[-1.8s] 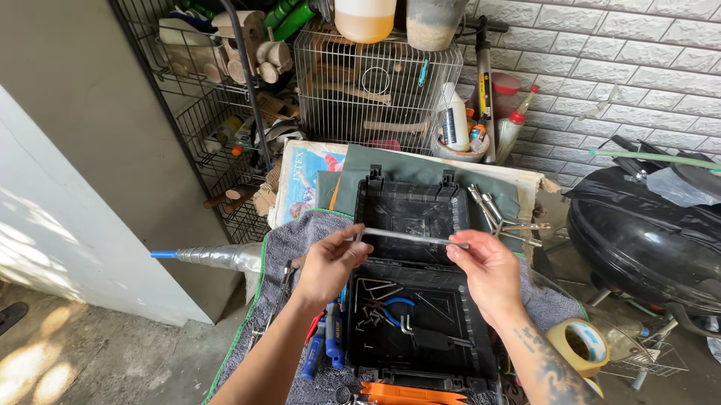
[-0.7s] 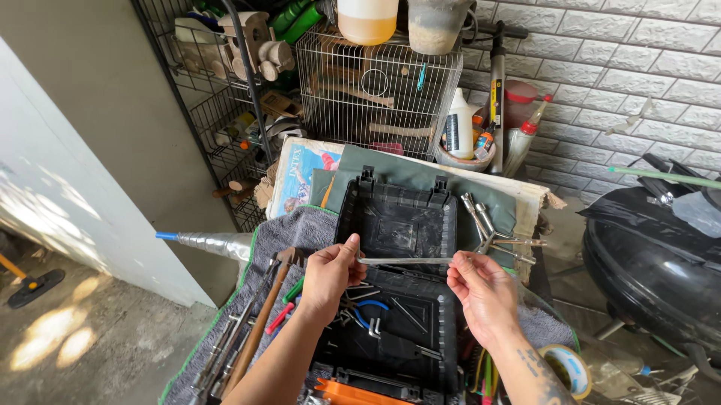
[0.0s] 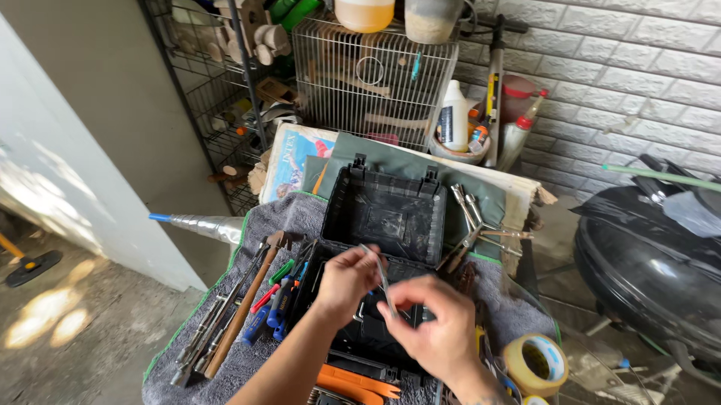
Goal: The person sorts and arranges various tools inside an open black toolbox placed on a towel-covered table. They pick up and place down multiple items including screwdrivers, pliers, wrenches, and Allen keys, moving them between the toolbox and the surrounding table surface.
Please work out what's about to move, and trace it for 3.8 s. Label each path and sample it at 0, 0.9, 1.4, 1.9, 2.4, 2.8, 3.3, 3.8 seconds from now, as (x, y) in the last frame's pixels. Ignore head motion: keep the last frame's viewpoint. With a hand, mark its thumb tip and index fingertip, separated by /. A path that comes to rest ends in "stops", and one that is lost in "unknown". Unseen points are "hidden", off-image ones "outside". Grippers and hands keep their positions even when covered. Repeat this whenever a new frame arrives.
large silver Allen key: (382, 278) outside outside outside outside outside hidden hidden
left hand: (373, 253)/(379, 253) (400, 393)/(411, 376) outside/(431, 383) outside/(417, 376) (424, 389)/(413, 356) (370, 304)/(371, 290) (345, 296)/(349, 286) (351, 302)/(358, 296)
right hand: (387, 306)/(396, 297) outside outside outside (474, 376)/(461, 370) (462, 319)/(435, 310) (407, 299)/(401, 293) (379, 339)/(382, 315)

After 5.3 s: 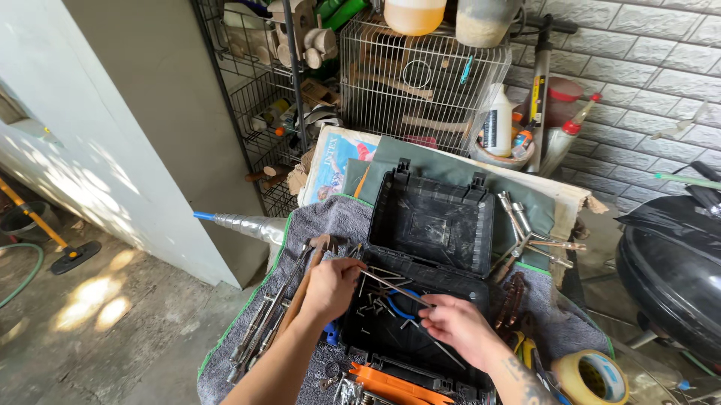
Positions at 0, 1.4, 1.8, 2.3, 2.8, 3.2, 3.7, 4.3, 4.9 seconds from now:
long steel Allen key: (393, 287) (440, 261) (424, 262) (410, 270) (407, 268) (462, 321) outside outside outside
left hand: (357, 268)/(363, 266) (381, 236)/(409, 236) (413, 255)/(425, 249) (416, 265)/(414, 263) (410, 300)/(423, 304) (441, 341)/(449, 348) (471, 399)/(478, 394) outside outside/(487, 397)
right hand: (434, 312)/(424, 301) (480, 272)/(494, 257) (470, 280)/(468, 287) (426, 302)/(416, 309) (426, 309)/(422, 306) (457, 331)/(458, 322) outside outside (528, 394)/(513, 388)

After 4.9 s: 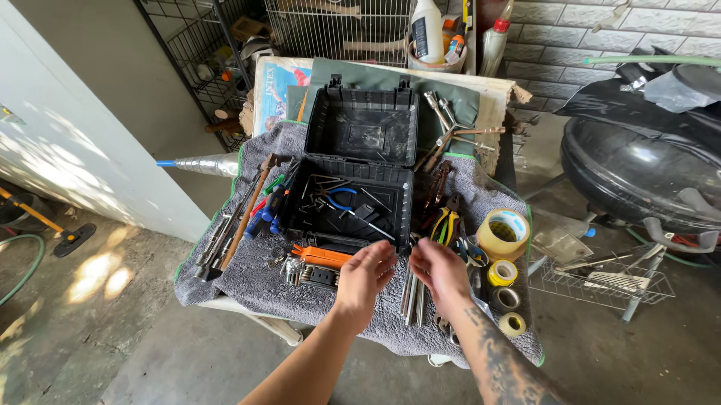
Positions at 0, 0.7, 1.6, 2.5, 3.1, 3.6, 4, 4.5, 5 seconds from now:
medium silver Allen key: (371, 225) (371, 225) (356, 221) (350, 190) (349, 176) (348, 161) (351, 143) (354, 158) (358, 160)
left hand: (378, 247)/(389, 245) (314, 177)/(339, 172) (315, 160)/(324, 158) (334, 169)/(336, 167) (324, 148)/(329, 149) (325, 140)/(325, 125) (328, 124)/(335, 112) (336, 138)/(343, 133) (341, 148)/(340, 142)
right hand: (426, 241)/(420, 243) (458, 175)/(431, 169) (348, 219)/(350, 204) (343, 191)/(345, 176) (341, 192)/(349, 180) (343, 178)/(351, 173) (335, 164)/(335, 165) (342, 166)/(332, 173) (342, 171)/(334, 175)

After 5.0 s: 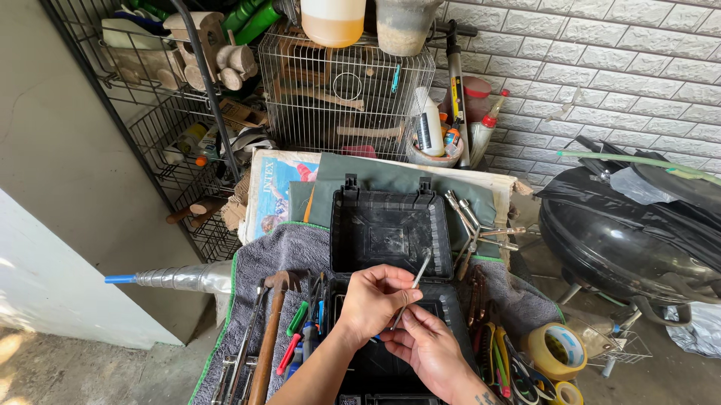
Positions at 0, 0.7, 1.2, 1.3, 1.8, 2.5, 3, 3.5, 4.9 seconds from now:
medium silver Allen key: (412, 288) (407, 278) (410, 278) (412, 279) (403, 301) (464, 356) (497, 388) outside outside
left hand: (418, 294)/(412, 283) (379, 275)/(377, 260) (373, 270)/(370, 256) (374, 269)/(371, 255) (412, 314)/(413, 311) (463, 380)/(461, 373) outside outside outside
right hand: (408, 311)/(393, 314) (445, 292)/(458, 272) (446, 296)/(463, 273) (446, 295)/(464, 273) (424, 342)/(416, 334) (455, 397)/(440, 389) (492, 384)/(480, 373) (520, 404)/(502, 391) outside/(533, 404)

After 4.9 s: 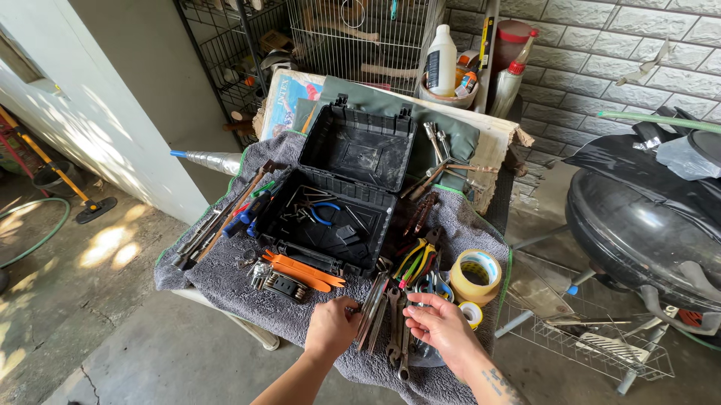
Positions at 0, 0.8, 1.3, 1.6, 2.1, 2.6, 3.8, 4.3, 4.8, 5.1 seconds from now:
black plastic Allen key holder: (348, 235) (348, 235) (348, 235) (348, 235) (348, 235) (348, 235) (303, 216) (290, 200) (293, 200) (311, 200)
left hand: (358, 314)/(356, 306) (361, 321)/(356, 327) (347, 264)/(358, 262) (289, 216)/(315, 212) (270, 169)/(294, 175) (286, 169)/(302, 175) (281, 186)/(293, 204) (262, 193)/(261, 180) (274, 194)/(287, 188) (288, 194)/(296, 191)
right hand: (413, 309)/(408, 300) (375, 301)/(391, 274) (401, 250)/(396, 246) (403, 220)/(388, 219) (372, 193)/(366, 196) (354, 209)/(363, 212) (308, 202)/(309, 207) (282, 211)/(278, 202) (273, 199)/(269, 191) (292, 195)/(297, 186)

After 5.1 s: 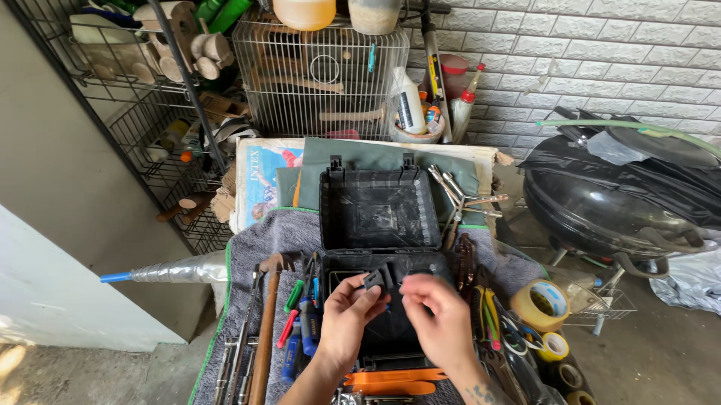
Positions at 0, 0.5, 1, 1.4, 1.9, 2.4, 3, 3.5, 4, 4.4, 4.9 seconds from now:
black plastic Allen key holder: (380, 281) (467, 305) (483, 336) (475, 351) (474, 359) (475, 365) (475, 365) hidden hidden hidden hidden
left hand: (374, 289)/(374, 281) (469, 331)/(463, 312) (485, 342)/(478, 335) (490, 376)/(475, 365) (480, 364)/(469, 360) (426, 316)/(420, 297) (320, 288)/(336, 276) (323, 293)/(340, 290) (358, 301)/(362, 300) (353, 303)/(356, 302) (349, 295)/(350, 289)
right hand: (402, 295)/(402, 282) (477, 294)/(474, 269) (496, 338)/(488, 317) (486, 354)/(483, 333) (492, 347)/(480, 331) (502, 275)/(475, 274) (442, 262)/(416, 263) (396, 279)/(381, 278) (369, 337)/(368, 329) (378, 331)/(375, 333) (374, 307)/(373, 301)

